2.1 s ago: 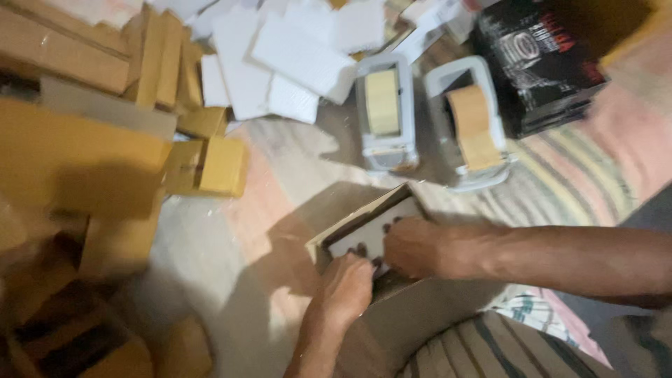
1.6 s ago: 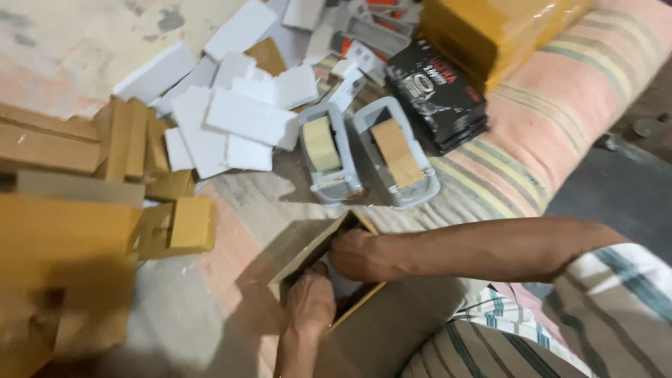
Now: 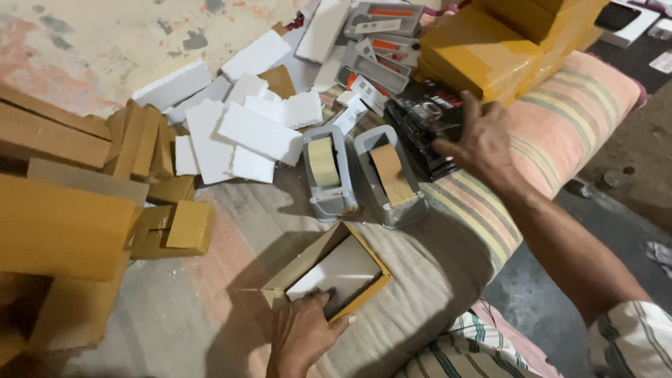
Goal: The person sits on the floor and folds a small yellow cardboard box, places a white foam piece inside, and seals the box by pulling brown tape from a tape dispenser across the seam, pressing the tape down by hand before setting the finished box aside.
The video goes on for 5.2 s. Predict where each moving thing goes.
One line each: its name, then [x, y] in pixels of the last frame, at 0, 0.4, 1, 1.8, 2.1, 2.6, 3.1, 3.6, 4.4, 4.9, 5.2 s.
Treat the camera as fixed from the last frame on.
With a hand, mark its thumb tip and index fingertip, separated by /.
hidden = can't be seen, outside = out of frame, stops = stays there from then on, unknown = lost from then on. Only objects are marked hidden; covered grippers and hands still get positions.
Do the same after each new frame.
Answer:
small yellow cardboard box: [331, 275] [324, 275] [309, 284] [305, 271] [317, 264] [322, 257] [325, 265] [327, 274] [322, 273] [321, 277] [332, 269]
black ULTRA product box: [425, 121] [436, 165] [329, 267] [330, 262] [334, 257] [339, 255] [338, 264] [316, 285] [315, 267] hidden hidden
left hand: [354, 317]/[328, 296] [342, 314]/[327, 302] [332, 336]/[307, 340] [338, 291]/[316, 232] [330, 270]/[338, 228] [331, 257]/[334, 249] [349, 284]/[341, 273] [315, 302]/[285, 291] [301, 297]/[268, 280] [311, 295]/[289, 277] [310, 296]/[282, 277]
right hand: [438, 148]/[470, 94] [472, 201]/[455, 140] [361, 294]/[306, 254] [346, 242]/[321, 199] [363, 241]/[343, 208] [365, 231]/[348, 204] [382, 278]/[364, 239] [367, 297]/[349, 266] [352, 254]/[346, 212] [335, 279]/[326, 259] [321, 310]/[305, 259]

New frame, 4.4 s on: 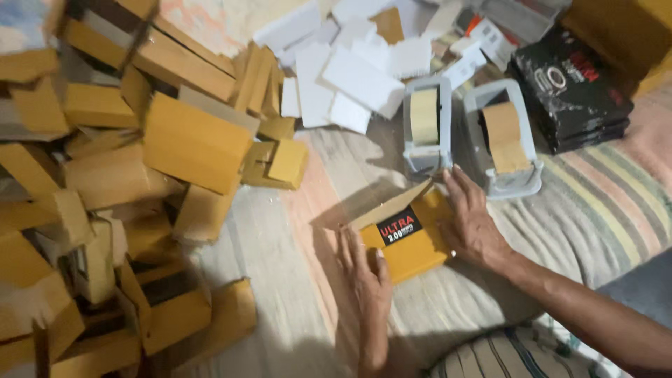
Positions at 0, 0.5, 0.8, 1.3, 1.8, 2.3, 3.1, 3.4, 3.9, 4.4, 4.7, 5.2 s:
small yellow cardboard box: [405, 235] [404, 239] [417, 234] [412, 238] [420, 248] [427, 264] [429, 274] [429, 270] [435, 262] [532, 247] [530, 251] [530, 271]
left hand: [379, 253]/[350, 228] [390, 254]/[370, 231] [387, 254]/[363, 229] [373, 255]/[357, 238] [387, 267]/[379, 247] [383, 273]/[340, 279] [406, 253]/[406, 236] [406, 243]/[403, 230] [417, 231]/[414, 219] [523, 209]/[513, 201] [519, 211]/[510, 198] [516, 226]/[509, 210]
right hand: [442, 223]/[447, 175] [419, 244]/[413, 222] [398, 270]/[390, 217] [490, 236]/[491, 211] [391, 204]/[395, 193] [400, 242]/[413, 239] [412, 254]/[441, 226] [413, 259]/[419, 219] [433, 238]/[441, 212] [535, 145]/[543, 143] [519, 143]/[534, 142] [529, 197]/[543, 188]

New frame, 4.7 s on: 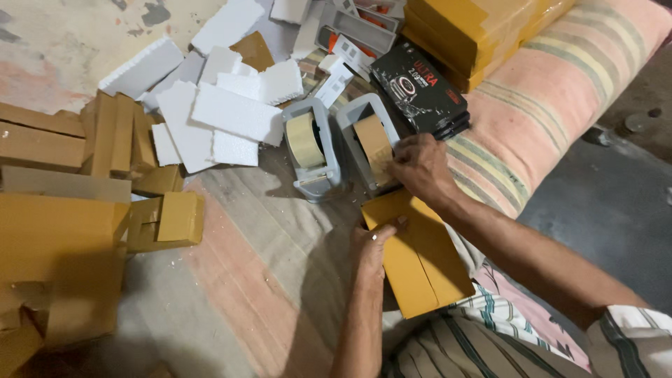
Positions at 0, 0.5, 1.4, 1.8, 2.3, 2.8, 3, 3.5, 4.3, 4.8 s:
small yellow cardboard box: [418, 253] [422, 272] [420, 273] [419, 266] [420, 266] [418, 271] [415, 268] [408, 264] [412, 253] [410, 254]
brown tape roll: [371, 134] [368, 142] [364, 144] [364, 144] [366, 143] [366, 144] [361, 144] stops
left hand: [401, 221]/[393, 209] [402, 235]/[394, 220] [405, 237]/[390, 225] [405, 240]/[388, 225] [405, 235]/[396, 224] [405, 237]/[398, 223] [401, 232]/[388, 219] [395, 227]/[383, 215] stops
right hand: [382, 164]/[395, 158] [402, 211]/[413, 197] [400, 217]/[423, 203] [408, 223]/[440, 207] [419, 191]/[418, 202] [407, 205]/[414, 204] [404, 204]/[411, 202] [399, 205]/[414, 188] [405, 206]/[421, 195] [401, 205]/[420, 194]

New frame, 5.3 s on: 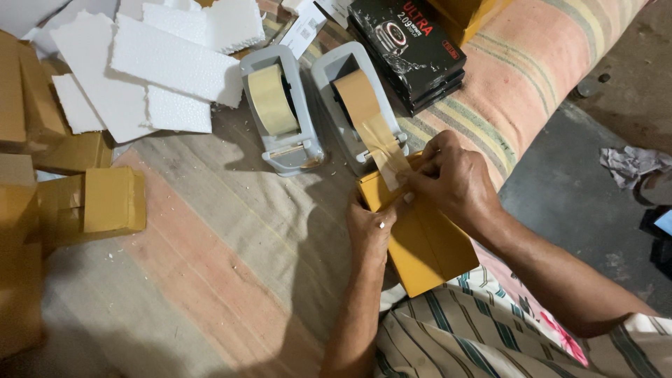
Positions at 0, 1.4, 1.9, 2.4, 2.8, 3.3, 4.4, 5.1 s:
small yellow cardboard box: [418, 227] [424, 236] [444, 238] [447, 255] [443, 252] [450, 251] [443, 238] [421, 226]
brown tape roll: [355, 94] [359, 93] [362, 86] [366, 89] [366, 89] [366, 89] [365, 81] [352, 86]
left hand: [408, 193]/[385, 180] [386, 181]/[364, 165] [407, 183]/[389, 174] [431, 221]/[384, 199] [430, 218]/[406, 195] [424, 201]/[411, 192] [415, 188]/[402, 179] [400, 189]/[374, 179]
right hand: [407, 176]/[432, 157] [401, 181]/[418, 160] [418, 179]/[423, 159] [434, 239]/[440, 172] [441, 198]/[439, 178] [448, 179]/[441, 157] [421, 149]/[420, 153] [417, 177]/[424, 183]

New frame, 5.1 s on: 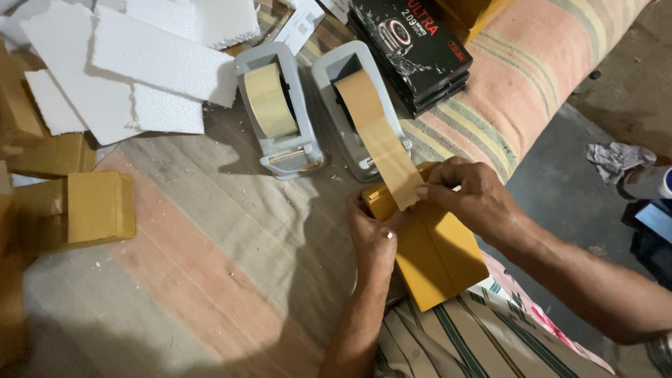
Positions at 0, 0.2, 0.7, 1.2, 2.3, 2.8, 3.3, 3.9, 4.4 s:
small yellow cardboard box: [426, 239] [423, 239] [415, 231] [415, 231] [410, 225] [413, 225] [415, 226] [418, 229] [428, 229]
left hand: [405, 202]/[377, 190] [405, 204]/[376, 190] [398, 197]/[365, 180] [402, 203]/[365, 177] [406, 201]/[359, 174] [407, 199]/[362, 173] [405, 202]/[363, 175] [399, 200]/[374, 176] [403, 197]/[380, 179]
right hand: [423, 192]/[430, 197] [423, 192]/[428, 195] [415, 193]/[422, 191] [416, 193]/[426, 193] [420, 191]/[430, 190] [414, 191]/[426, 188] [413, 195]/[445, 168] [403, 195]/[421, 157] [419, 185]/[418, 159]

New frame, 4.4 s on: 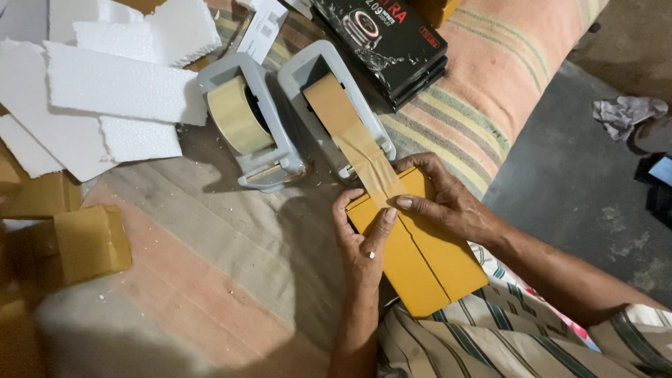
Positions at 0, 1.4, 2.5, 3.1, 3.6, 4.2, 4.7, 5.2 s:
small yellow cardboard box: [417, 243] [399, 213] [435, 255] [417, 253] [413, 241] [460, 282] [450, 282] [446, 281]
brown tape roll: [329, 101] [345, 102] [389, 139] [375, 144] [372, 130] [379, 136] [357, 131] [348, 128]
left hand: [388, 212]/[363, 194] [406, 227]/[372, 220] [414, 259]/[365, 234] [385, 273]/[353, 236] [419, 274]/[397, 246] [489, 331]/[443, 279] [428, 297]/[401, 269] [417, 295]/[379, 251]
right hand: [402, 199]/[400, 169] [408, 220]/[432, 178] [446, 254]/[474, 203] [428, 281]/[438, 190] [437, 278]/[434, 212] [473, 297]/[461, 246] [459, 253]/[449, 236] [452, 251]/[434, 204]

